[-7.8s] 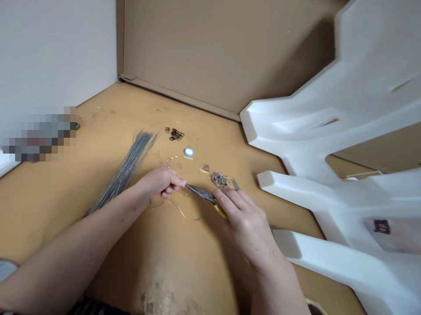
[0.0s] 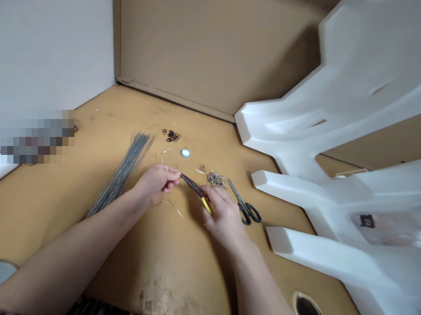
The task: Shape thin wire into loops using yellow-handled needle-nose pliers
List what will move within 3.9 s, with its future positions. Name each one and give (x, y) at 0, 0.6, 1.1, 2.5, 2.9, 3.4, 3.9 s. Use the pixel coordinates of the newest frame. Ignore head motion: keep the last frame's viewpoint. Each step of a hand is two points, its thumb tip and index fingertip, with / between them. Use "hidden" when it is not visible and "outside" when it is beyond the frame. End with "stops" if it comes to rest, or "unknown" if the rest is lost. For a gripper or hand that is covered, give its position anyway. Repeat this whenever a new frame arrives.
yellow-handled needle-nose pliers: (199, 192) (192, 170) (183, 171) (179, 175) (177, 175) stops
thin looped wire: (170, 189) (161, 176) stops
left hand: (180, 174)/(177, 177) (171, 156)/(167, 158) (162, 154)/(161, 156) stops
right hand: (204, 198)/(195, 191) (192, 174)/(185, 170) (185, 176)/(179, 169) (180, 180)/(171, 180) (174, 179)/(168, 183) (183, 183)/(175, 176) (168, 181)/(169, 189)

